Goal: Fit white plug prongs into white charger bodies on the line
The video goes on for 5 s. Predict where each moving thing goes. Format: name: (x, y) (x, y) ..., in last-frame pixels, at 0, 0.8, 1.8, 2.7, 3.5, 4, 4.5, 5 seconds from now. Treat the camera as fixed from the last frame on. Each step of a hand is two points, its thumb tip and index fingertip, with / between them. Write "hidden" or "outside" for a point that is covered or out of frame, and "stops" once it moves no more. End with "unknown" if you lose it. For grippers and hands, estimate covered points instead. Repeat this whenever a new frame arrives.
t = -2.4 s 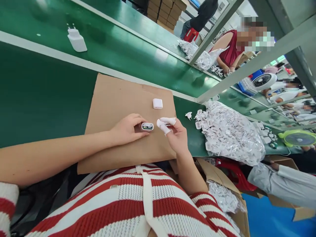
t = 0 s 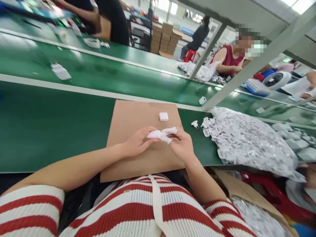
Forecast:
white charger body: (154, 135) (151, 136) (127, 89) (107, 84) stops
white charger body: (202, 100) (202, 100) (202, 100) (198, 91) (159, 131) (144, 131) (150, 123) (136, 87)
white plug prong cap: (161, 135) (157, 135) (128, 86) (105, 78) stops
white plug prong cap: (195, 124) (195, 124) (190, 124) (199, 116) (167, 131) (155, 133) (153, 122) (136, 81)
left hand: (156, 141)/(158, 134) (151, 138)/(153, 134) (138, 88)/(125, 78) (179, 96)/(178, 94) (162, 139)/(162, 136) (162, 139)/(159, 139) (158, 128)/(156, 125) (141, 90)/(135, 87)
right hand: (164, 139)/(161, 135) (157, 137)/(154, 133) (190, 124)/(188, 123) (192, 117)/(190, 116) (172, 135)/(170, 130) (167, 136)/(164, 138) (183, 128)/(185, 120) (197, 130)/(197, 128)

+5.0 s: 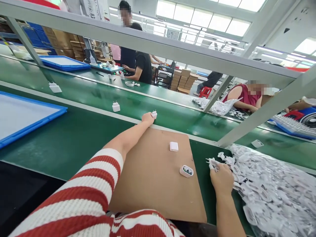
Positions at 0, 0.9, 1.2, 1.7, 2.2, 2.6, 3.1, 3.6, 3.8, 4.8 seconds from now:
white charger body: (154, 116) (103, 98) stops
white charger body: (174, 146) (176, 151) (169, 161) (166, 160) (162, 160) (162, 161) (159, 161) (156, 161) (155, 161) (158, 160)
white plug prong cap: (155, 113) (101, 94) stops
white plug prong cap: (212, 163) (209, 164) (208, 165) (173, 155) (160, 157) (161, 157) (161, 158) (157, 159) (155, 159) (160, 159)
left hand: (158, 117)/(154, 115) (175, 154)/(174, 150) (168, 164)/(167, 159) (169, 168)/(168, 161) (167, 167)/(169, 162) (162, 171)/(173, 159) (165, 173)/(170, 158) (166, 169)/(165, 168) stops
right hand: (214, 168)/(214, 165) (210, 163)/(210, 159) (205, 163)/(206, 158) (180, 158)/(181, 156) (171, 164)/(173, 157) (175, 161)/(176, 156) (172, 165)/(172, 160) (169, 165)/(164, 162) (170, 165)/(164, 161) (170, 165)/(165, 166)

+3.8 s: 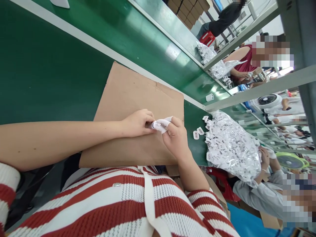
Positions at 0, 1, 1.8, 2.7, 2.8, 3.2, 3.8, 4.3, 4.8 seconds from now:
white charger body: (152, 125) (158, 126) (160, 59) (153, 46) stops
white charger body: (209, 97) (209, 97) (209, 97) (209, 97) (216, 84) (234, 89) (184, 132) (166, 128) (164, 127)
white plug prong cap: (157, 125) (163, 125) (164, 55) (154, 36) stops
white plug prong cap: (196, 135) (196, 135) (191, 134) (191, 135) (190, 134) (197, 134) (196, 134) (166, 126) (166, 125)
left hand: (158, 131)/(155, 129) (159, 131)/(154, 129) (151, 66)/(150, 62) (189, 90)/(186, 81) (190, 88)/(187, 79) (187, 86)/(190, 80) (163, 132)/(167, 122) (163, 132)/(162, 130) (163, 132)/(161, 131)
right hand: (163, 127)/(157, 123) (163, 127)/(157, 127) (189, 136)/(189, 132) (185, 136)/(186, 131) (185, 135)/(185, 130) (193, 136)/(191, 132) (193, 133)/(189, 127) (170, 131)/(163, 126) (172, 131)/(164, 128)

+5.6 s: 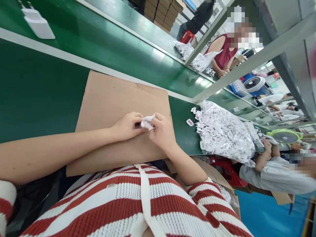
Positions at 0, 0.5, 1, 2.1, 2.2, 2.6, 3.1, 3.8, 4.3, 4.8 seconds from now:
white charger body: (142, 124) (162, 125) (135, 59) (75, 18) stops
white charger body: (165, 125) (165, 125) (165, 125) (161, 122) (160, 122) (157, 118) (154, 120) (151, 122) (153, 122) (153, 120)
white plug prong cap: (146, 122) (153, 118) (134, 56) (119, 45) stops
white plug prong cap: (190, 122) (190, 122) (184, 123) (177, 121) (176, 121) (176, 117) (185, 125) (157, 121) stops
left hand: (149, 129)/(146, 128) (150, 125)/(149, 118) (135, 67)/(131, 60) (163, 127)/(160, 124) (162, 127)/(159, 124) (156, 125)/(159, 122) unknown
right hand: (154, 127)/(150, 127) (169, 123)/(168, 113) (182, 125)/(181, 122) (177, 124)/(180, 117) (176, 124)/(180, 117) (175, 116)/(175, 115) (187, 121)/(189, 119) (163, 123)/(158, 119) (164, 125)/(158, 125) (165, 125)/(158, 123)

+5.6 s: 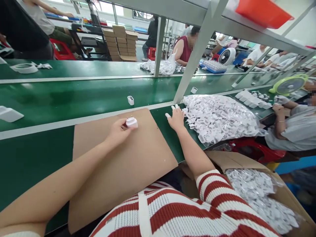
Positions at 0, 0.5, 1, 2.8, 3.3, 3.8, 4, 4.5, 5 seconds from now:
white charger body: (131, 123) (133, 126) (135, 128) hidden hidden (28, 123) stops
white charger body: (130, 100) (130, 100) (130, 100) hidden hidden hidden (131, 143) (123, 147) (120, 149)
white plug prong cap: (132, 120) (137, 123) (141, 125) hidden hidden (19, 119) stops
white plug prong cap: hidden hidden hidden hidden hidden (178, 111) (153, 123) (114, 149) (114, 152)

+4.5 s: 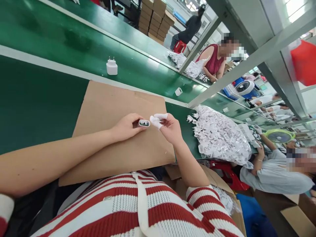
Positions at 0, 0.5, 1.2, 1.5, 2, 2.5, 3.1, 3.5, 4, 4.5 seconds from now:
white charger body: (144, 123) (138, 124) (136, 124) (139, 125) (126, 73) (123, 67) stops
white charger body: (179, 92) (179, 92) (179, 92) (179, 92) (179, 92) (179, 92) (143, 103) (141, 122) (151, 124) (152, 126)
white plug prong cap: (153, 120) (142, 123) (140, 123) (142, 123) (127, 68) (124, 60) stops
white plug prong cap: hidden hidden hidden hidden hidden (174, 113) (176, 112) (170, 118) (160, 120) (151, 117)
left hand: (147, 128)/(146, 123) (145, 129)/(144, 125) (146, 129)/(145, 127) (147, 129)/(145, 127) (128, 81)/(126, 77) (147, 87)/(150, 75) (154, 106)/(155, 104) (153, 131)/(152, 117) (154, 129)/(153, 124) (152, 129)/(152, 127)
right hand: (153, 123)/(155, 117) (148, 123)/(148, 122) (148, 124)/(147, 123) (146, 123)/(145, 122) (185, 121)/(188, 119) (175, 114)/(175, 109) (177, 112)/(176, 111) (171, 117)/(169, 114) (165, 124)/(164, 121) (155, 118)/(157, 118)

